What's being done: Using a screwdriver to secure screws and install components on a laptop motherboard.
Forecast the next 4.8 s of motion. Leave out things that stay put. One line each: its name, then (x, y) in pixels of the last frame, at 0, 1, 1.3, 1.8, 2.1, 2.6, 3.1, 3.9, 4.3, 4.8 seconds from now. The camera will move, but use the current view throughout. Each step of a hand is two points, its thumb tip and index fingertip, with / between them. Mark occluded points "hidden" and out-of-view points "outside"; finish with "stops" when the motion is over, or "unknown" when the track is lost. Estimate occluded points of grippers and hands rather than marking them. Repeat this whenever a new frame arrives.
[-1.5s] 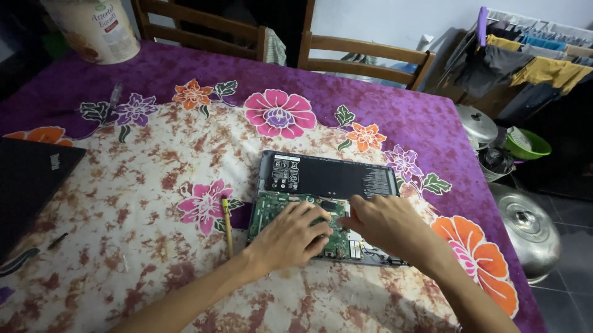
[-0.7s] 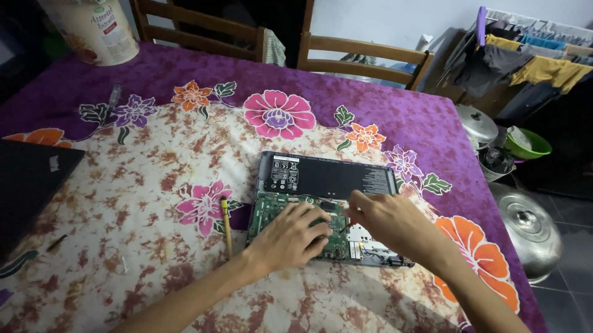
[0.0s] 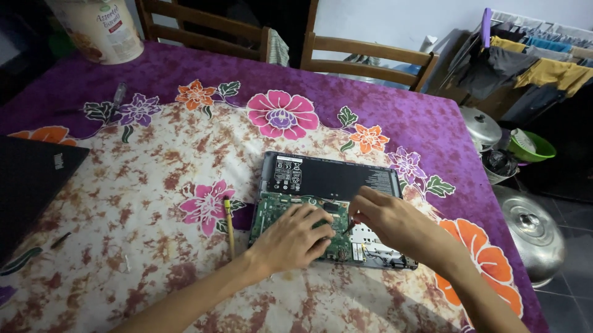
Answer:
red-handled screwdriver: (358, 220) (356, 223) (357, 223) (360, 220) (361, 217) (360, 216) (362, 218) (359, 220) (368, 213) (373, 222)
left hand: (328, 243)/(329, 235) (343, 270)/(338, 240) (334, 265)/(337, 241) (336, 264)/(338, 241) (336, 263)/(337, 241) (337, 264)/(337, 241) (335, 263)/(337, 241) (335, 265)/(338, 240) (336, 264)/(338, 240) (328, 224)/(324, 223)
right hand: (355, 216)/(357, 221) (356, 220)/(350, 222) (349, 225)/(357, 223) (356, 219)/(355, 218) (349, 222)/(360, 216) (355, 222)/(356, 211) (359, 219)/(370, 223) (356, 221)/(359, 221) (355, 218)/(368, 213) (376, 225)/(372, 218)

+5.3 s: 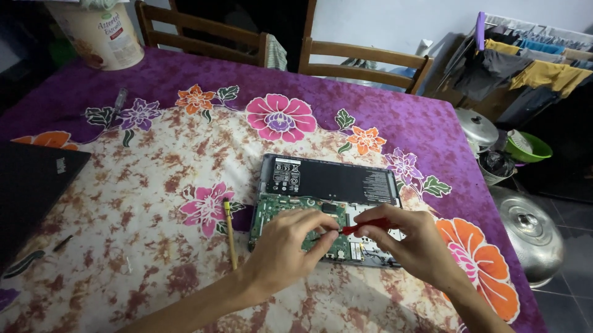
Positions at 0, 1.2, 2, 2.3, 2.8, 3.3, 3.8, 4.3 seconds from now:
left hand: (337, 236)/(338, 228) (336, 229)/(330, 220) (331, 226)/(326, 221) (331, 225)/(325, 221) (332, 223)/(326, 211) (333, 226)/(325, 216) (333, 237)/(321, 227) (333, 237)/(321, 230)
right hand: (359, 234)/(355, 225) (362, 220)/(358, 220) (356, 222)/(352, 220) (354, 220)/(351, 220) (364, 215)/(359, 214) (360, 219)/(354, 217) (358, 225)/(352, 220) (354, 229)/(350, 224)

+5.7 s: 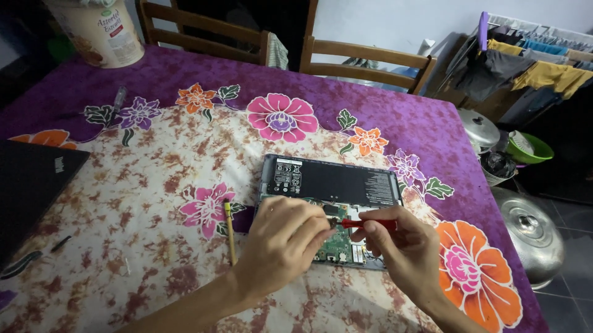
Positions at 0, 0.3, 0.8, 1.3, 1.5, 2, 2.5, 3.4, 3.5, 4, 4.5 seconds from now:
red-handled screwdriver: (361, 224) (362, 224) (361, 225) (382, 224) (381, 226) (377, 223) (370, 217) (279, 221) (276, 221) (270, 222) (269, 223)
left hand: (334, 230)/(325, 225) (340, 231)/(328, 219) (330, 225)/(325, 221) (324, 214)/(317, 211) (323, 212)/(315, 210) (322, 211)/(312, 210) (322, 213)/(311, 200) (259, 238)/(273, 195) (259, 238)/(273, 196) (259, 237)/(274, 196) (255, 236)/(270, 201)
right hand: (366, 224)/(362, 219) (368, 223)/(363, 220) (365, 227)/(361, 220) (402, 220)/(396, 221) (396, 226)/(393, 221) (389, 226)/(388, 219) (377, 226)/(380, 213) (270, 231)/(265, 221) (265, 233)/(262, 223) (263, 232)/(258, 223) (260, 230)/(259, 224)

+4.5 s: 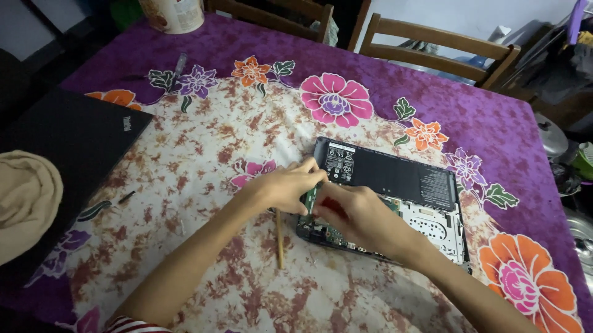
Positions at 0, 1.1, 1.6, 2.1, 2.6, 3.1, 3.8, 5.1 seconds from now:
left hand: (303, 217)/(320, 184) (312, 216)/(312, 197) (307, 215)/(292, 184) (314, 226)/(293, 184) (310, 222)/(295, 187) (307, 216)/(298, 187) (304, 217)/(294, 185) (289, 228)/(273, 198)
right hand: (317, 213)/(317, 207) (310, 203)/(315, 202) (336, 209)/(311, 207) (325, 216)/(322, 214) (309, 211)/(315, 208) (300, 220)/(302, 197) (325, 211)/(308, 207) (314, 207)/(307, 203)

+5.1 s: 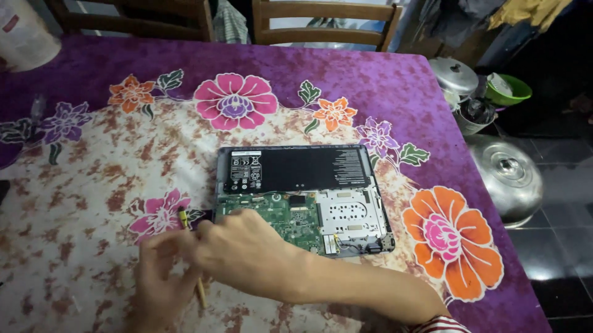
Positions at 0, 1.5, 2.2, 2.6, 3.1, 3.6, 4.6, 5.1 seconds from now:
red-handled screwdriver: hidden hidden hidden hidden hidden (259, 234) (225, 254) (211, 251)
left hand: (204, 263)/(178, 235) (202, 262)/(171, 232) (201, 263)/(173, 229) (199, 263)/(175, 227) (198, 260)/(190, 233) (193, 269)/(202, 245) (202, 267)/(190, 261) (191, 262)/(182, 260)
right hand: (205, 242)/(195, 241) (192, 255)/(174, 247) (195, 255)/(179, 240) (196, 254)/(179, 238) (201, 250)/(213, 240) (268, 242)/(259, 226) (227, 264)/(219, 246) (204, 265)/(199, 248)

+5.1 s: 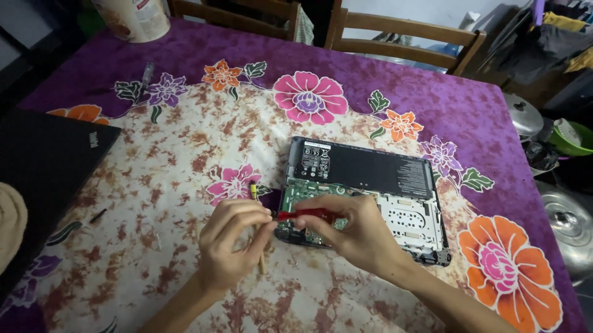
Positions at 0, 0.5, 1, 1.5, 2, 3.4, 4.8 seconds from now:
red-handled screwdriver: (301, 215) (296, 214) (327, 204) (327, 211) (321, 215) (323, 223) (318, 227)
left hand: (274, 223)/(267, 219) (271, 225)/(264, 217) (264, 214)/(262, 209) (278, 220)/(270, 213) (278, 223)/(267, 215) (301, 243)/(303, 231) (305, 238)/(306, 223)
right hand: (295, 224)/(290, 210) (291, 218)/(288, 211) (325, 214)/(322, 200) (329, 221)/(323, 206) (324, 224)/(319, 208) (323, 224)/(330, 222) (323, 198)/(342, 220)

